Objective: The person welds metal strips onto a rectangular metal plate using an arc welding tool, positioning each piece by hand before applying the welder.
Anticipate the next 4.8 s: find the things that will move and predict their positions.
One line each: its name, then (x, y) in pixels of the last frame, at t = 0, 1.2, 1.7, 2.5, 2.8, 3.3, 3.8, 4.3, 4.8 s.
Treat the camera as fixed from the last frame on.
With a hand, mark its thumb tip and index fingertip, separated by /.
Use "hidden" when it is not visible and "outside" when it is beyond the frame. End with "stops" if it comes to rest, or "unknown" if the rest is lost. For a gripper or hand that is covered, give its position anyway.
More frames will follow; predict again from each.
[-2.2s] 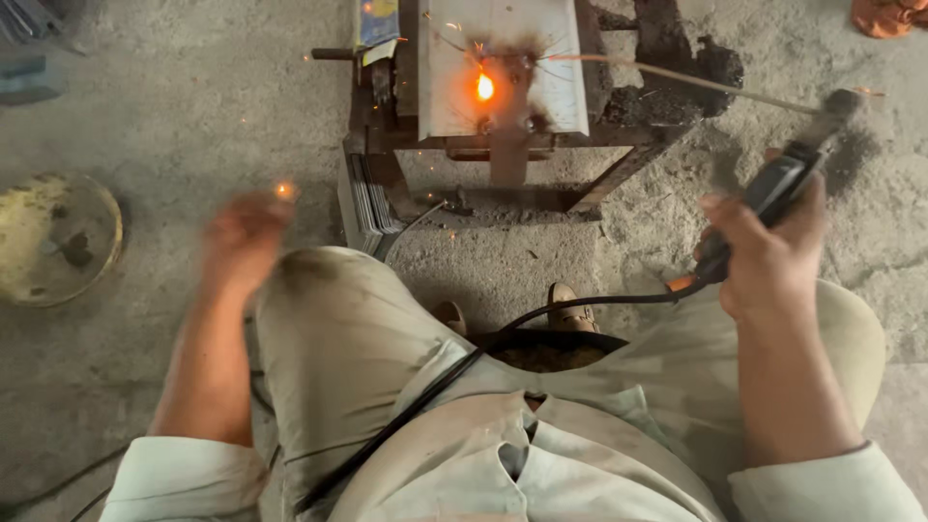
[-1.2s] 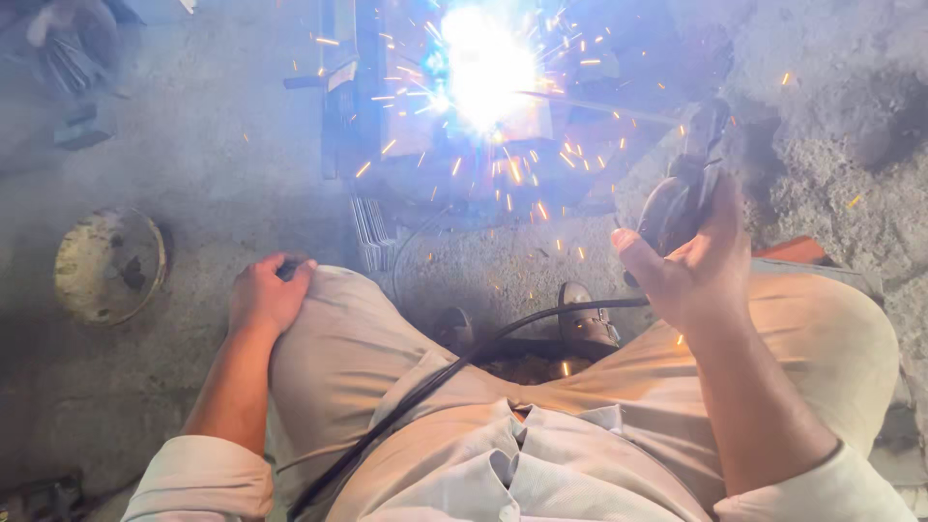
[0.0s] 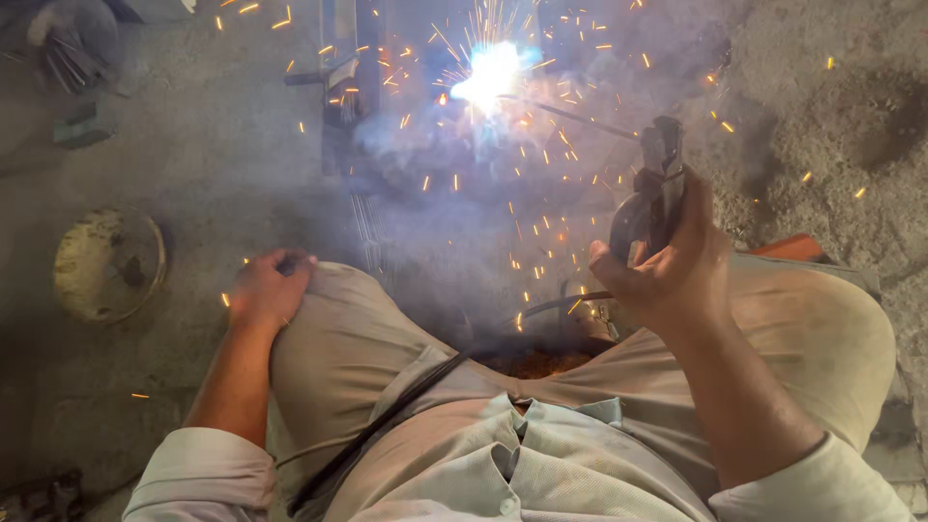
black welding electrode holder with rod and cable: (652, 200) (645, 212) (652, 211) (739, 245) (731, 260) (700, 247) (651, 180) (606, 106) (582, 104)
metal plate with welded strip: (464, 80) (464, 80) (464, 80) (464, 80) (376, 101) (382, 132) (372, 142) (387, 135) (397, 120)
left hand: (313, 260)/(298, 255) (310, 253)/(293, 246) (312, 241)/(296, 235) (409, 210)/(446, 215) (412, 202)/(457, 213) (352, 198)/(384, 223) (328, 188)/(356, 219) (337, 212)/(359, 224) (349, 215)/(358, 228)
right hand: (599, 243)/(654, 180) (595, 244)/(647, 187) (603, 248)/(652, 194) (800, 211)/(761, 227) (786, 232)/(746, 234) (709, 229)/(708, 219) (614, 215)/(713, 142) (572, 153)/(661, 67) (558, 151)/(626, 60)

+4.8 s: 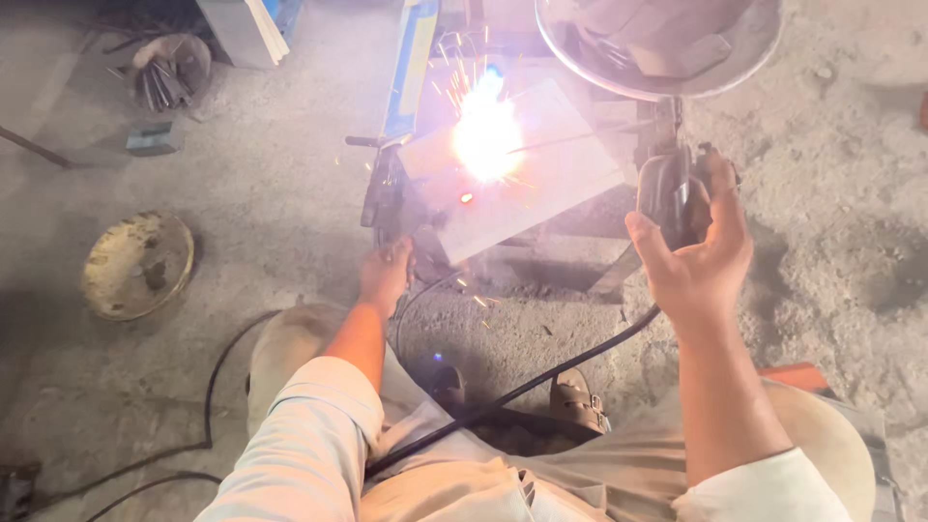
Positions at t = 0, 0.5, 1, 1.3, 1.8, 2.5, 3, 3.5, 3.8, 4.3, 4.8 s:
black welding electrode holder with rod and cable: (670, 184) (687, 188) (700, 191) (699, 191) (704, 193) (693, 189) (681, 181) (673, 183) (679, 186) (673, 189) (674, 194)
left hand: (409, 241)/(412, 254) (407, 237)/(410, 259) (350, 249)/(332, 254) (321, 256)/(307, 261) (307, 261)/(296, 270) (305, 256)/(295, 262) (306, 258)/(298, 266) (306, 256)/(295, 266) (306, 255)/(290, 265) (305, 255)/(297, 264) (309, 247)/(282, 246)
right hand: (639, 219)/(717, 156) (649, 210)/(702, 151) (649, 211)/(724, 160) (654, 210)/(722, 155) (663, 208)/(721, 144) (656, 202)/(689, 159) (646, 195)/(716, 148) (647, 201)/(707, 149) (653, 207)/(706, 148) (647, 199)/(699, 147) (655, 206)/(718, 150)

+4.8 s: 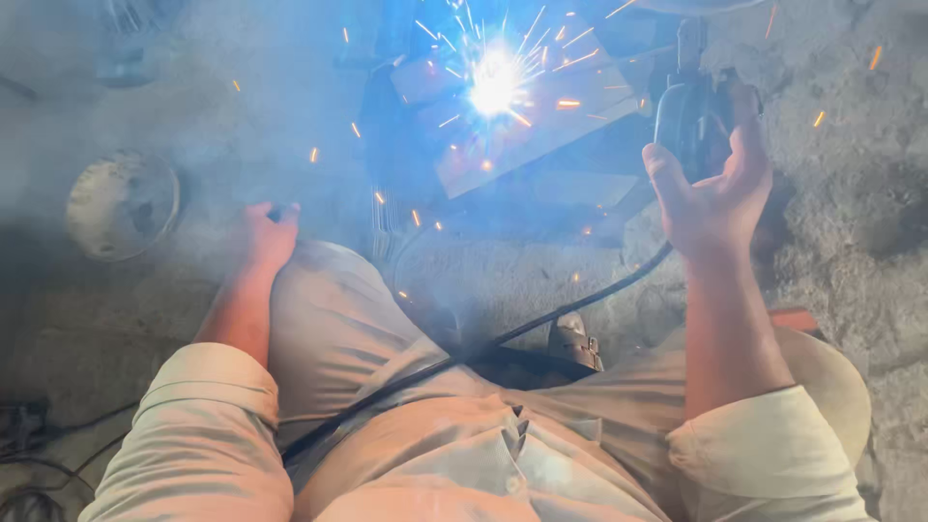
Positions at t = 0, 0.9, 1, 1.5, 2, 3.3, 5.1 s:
black welding electrode holder with rod and cable: (686, 116) (921, 464) (896, 489) outside stops
metal plate with welded strip: (510, 99) (498, 127) (497, 126) (500, 125) (636, 158) outside hidden
left hand: (296, 205)/(268, 204) (407, 178)/(420, 196) (407, 173)/(427, 189) (407, 139)/(420, 155) (508, 51)/(520, 70) (526, 176)/(518, 195) (688, 303)/(667, 288)
right hand: (660, 154)/(733, 90) outside/(912, 408) (926, 464)/(918, 432) outside outside outside (655, 324)/(656, 303)

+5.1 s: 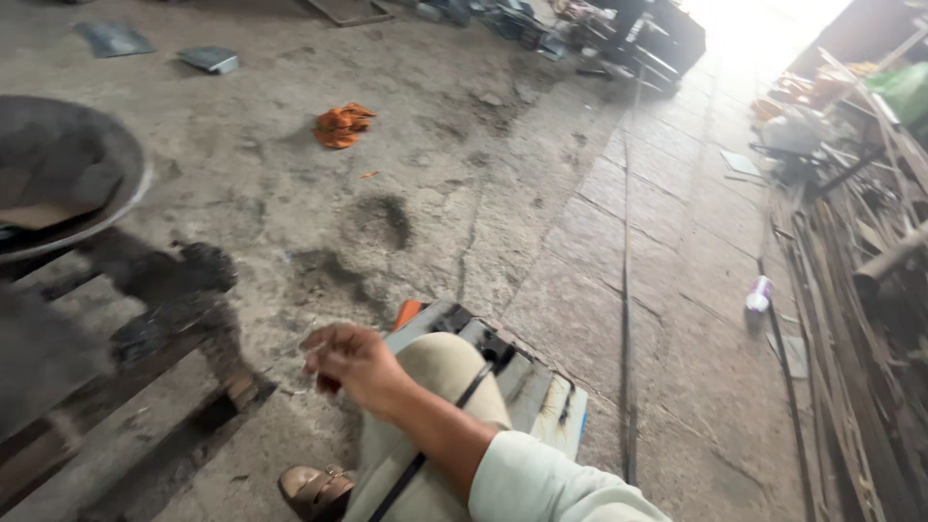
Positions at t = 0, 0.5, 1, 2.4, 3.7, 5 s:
plain light grey metal plate: hidden outside outside outside outside (122, 320)
left hand: (339, 323)/(334, 330) outside outside outside outside (144, 404)/(159, 359)
right hand: (332, 349)/(324, 340) (426, 338)/(418, 331) (432, 350)/(422, 346) (434, 358)/(425, 350) (363, 393)/(346, 385) (347, 393)/(329, 379)

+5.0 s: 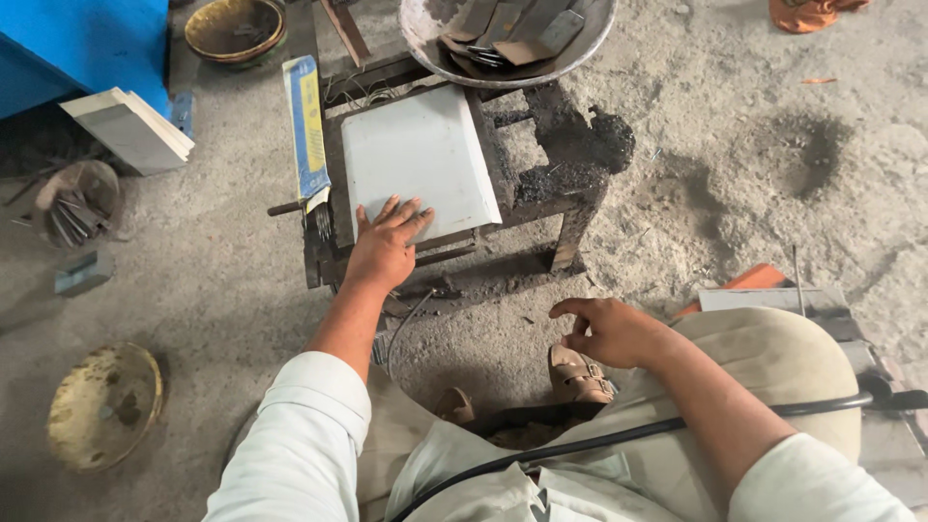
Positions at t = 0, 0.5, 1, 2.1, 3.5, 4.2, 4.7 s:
plain light grey metal plate: (418, 164) (415, 162) (415, 162) (408, 191) stops
dark bent metal strip: hidden hidden hidden hidden (488, 331) (528, 342) (428, 262)
left hand: (409, 246)/(430, 214) (405, 241)/(428, 213) (408, 240)/(426, 211) (530, 95)/(512, 73) (446, 271)/(432, 264) (535, 380)/(536, 367) (434, 293)/(437, 282)
right hand: (566, 342)/(554, 314) (567, 341)/(556, 313) (568, 341)/(553, 312) (568, 359)/(545, 324) (551, 364)/(553, 319) (568, 382)/(585, 331) (551, 370)/(565, 331)

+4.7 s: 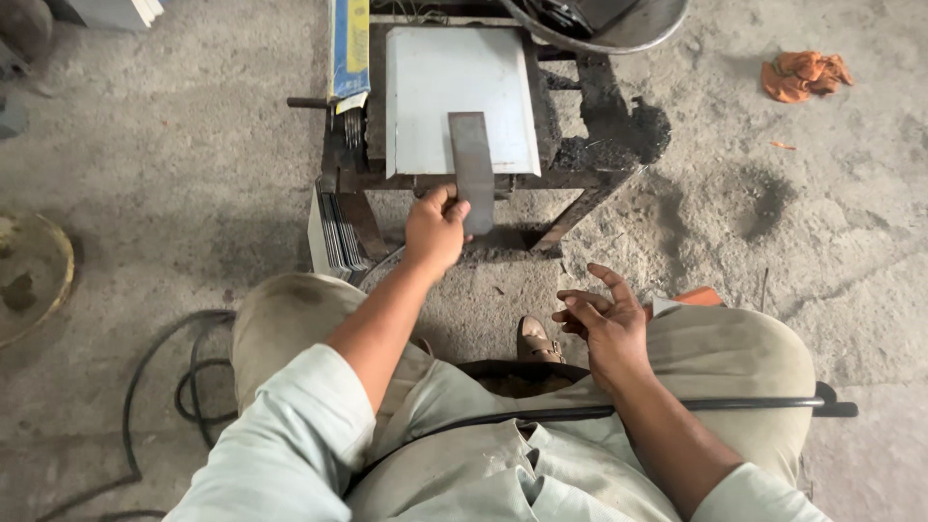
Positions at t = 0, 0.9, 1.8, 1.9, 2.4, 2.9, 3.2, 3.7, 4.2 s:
plain light grey metal plate: (460, 99) (460, 99) (461, 123) (464, 125) (464, 128) stops
right hand: (573, 301)/(589, 270) (580, 256)/(588, 232) (548, 173)/(570, 159) (549, 174)/(570, 160) stops

